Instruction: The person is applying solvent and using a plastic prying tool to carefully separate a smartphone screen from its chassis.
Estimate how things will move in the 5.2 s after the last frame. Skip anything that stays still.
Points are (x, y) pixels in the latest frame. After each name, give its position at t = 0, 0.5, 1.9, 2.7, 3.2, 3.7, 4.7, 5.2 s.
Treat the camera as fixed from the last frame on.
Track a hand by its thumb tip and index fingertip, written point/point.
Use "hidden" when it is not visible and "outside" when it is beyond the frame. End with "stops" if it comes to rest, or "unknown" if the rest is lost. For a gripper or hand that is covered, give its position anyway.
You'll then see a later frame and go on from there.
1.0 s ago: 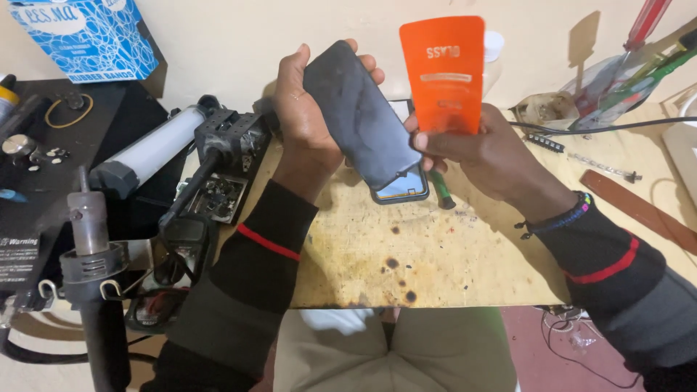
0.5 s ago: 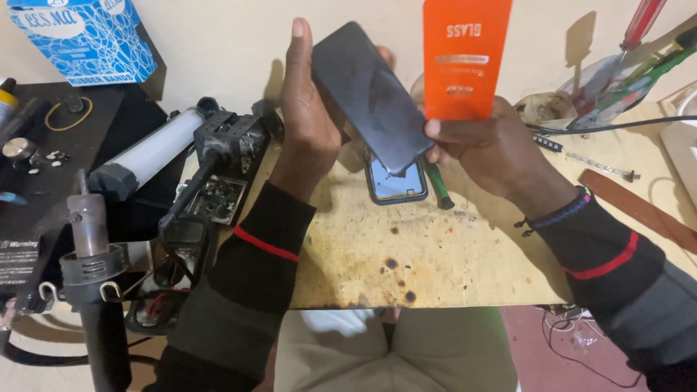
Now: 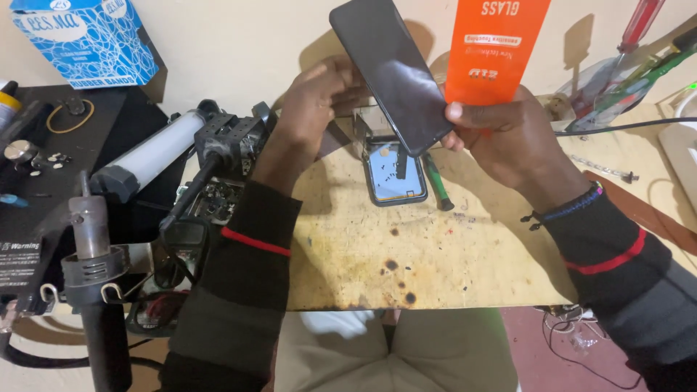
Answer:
smartphone screen and chassis: (392, 72) (397, 66) (378, 83) (364, 98) (356, 112) (335, 96) (362, 115) (362, 116)
orange plastic card labeled GLASS: (492, 46) (509, 43) (472, 56) (393, 152) (452, 105) (461, 140) (452, 128) (452, 128)
green phone circuit board: (364, 124) (350, 147) hidden hidden (387, 132) (364, 118) (387, 131) (402, 139)
left hand: (343, 72)/(372, 71) (376, 122)/(377, 122) (378, 96)/(376, 69) (364, 62)/(392, 95) (339, 60)/(379, 76) (313, 46)/(358, 55) (354, 68)/(388, 80) (356, 66)/(389, 80)
right hand: (447, 110)/(448, 93) (454, 103)/(457, 83) (427, 125)/(426, 114) (408, 158)/(405, 123) (437, 128)/(433, 126) (463, 151)/(477, 152) (389, 153)/(417, 153) (398, 142)/(426, 142)

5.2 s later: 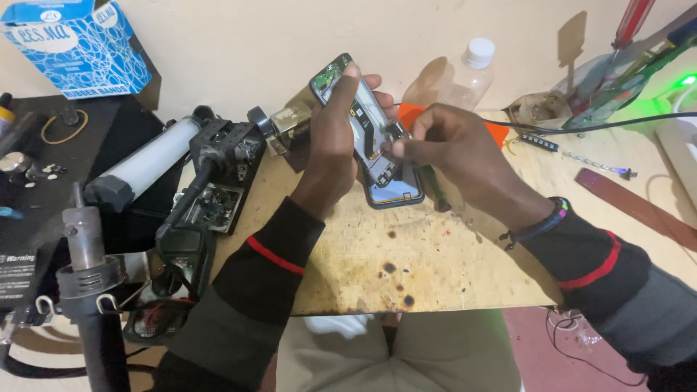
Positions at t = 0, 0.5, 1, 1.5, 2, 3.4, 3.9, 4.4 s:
smartphone screen and chassis: (356, 120) (362, 116) (363, 117) (366, 118) (364, 118) (306, 92) (294, 89) (295, 90)
orange plastic card labeled GLASS: (452, 128) (452, 128) (452, 128) (452, 128) (452, 128) (452, 128) (480, 152) (461, 169)
green phone circuit board: (396, 142) (415, 131) (413, 134) (410, 134) (411, 135) (388, 145) (378, 134) (374, 122)
left hand: (348, 71)/(382, 83) (393, 111)/(398, 83) (391, 101)/(398, 86) (397, 103)/(404, 89) (396, 104)/(402, 89) (309, 45)/(323, 44) (295, 42)/(308, 40) (293, 45)/(307, 42)
right hand: (392, 145)/(420, 145) (418, 122)/(429, 115) (415, 124)/(427, 120) (416, 123)/(426, 120) (415, 124)/(426, 121) (406, 144)/(398, 134) (402, 128)/(391, 123) (404, 123)/(382, 117)

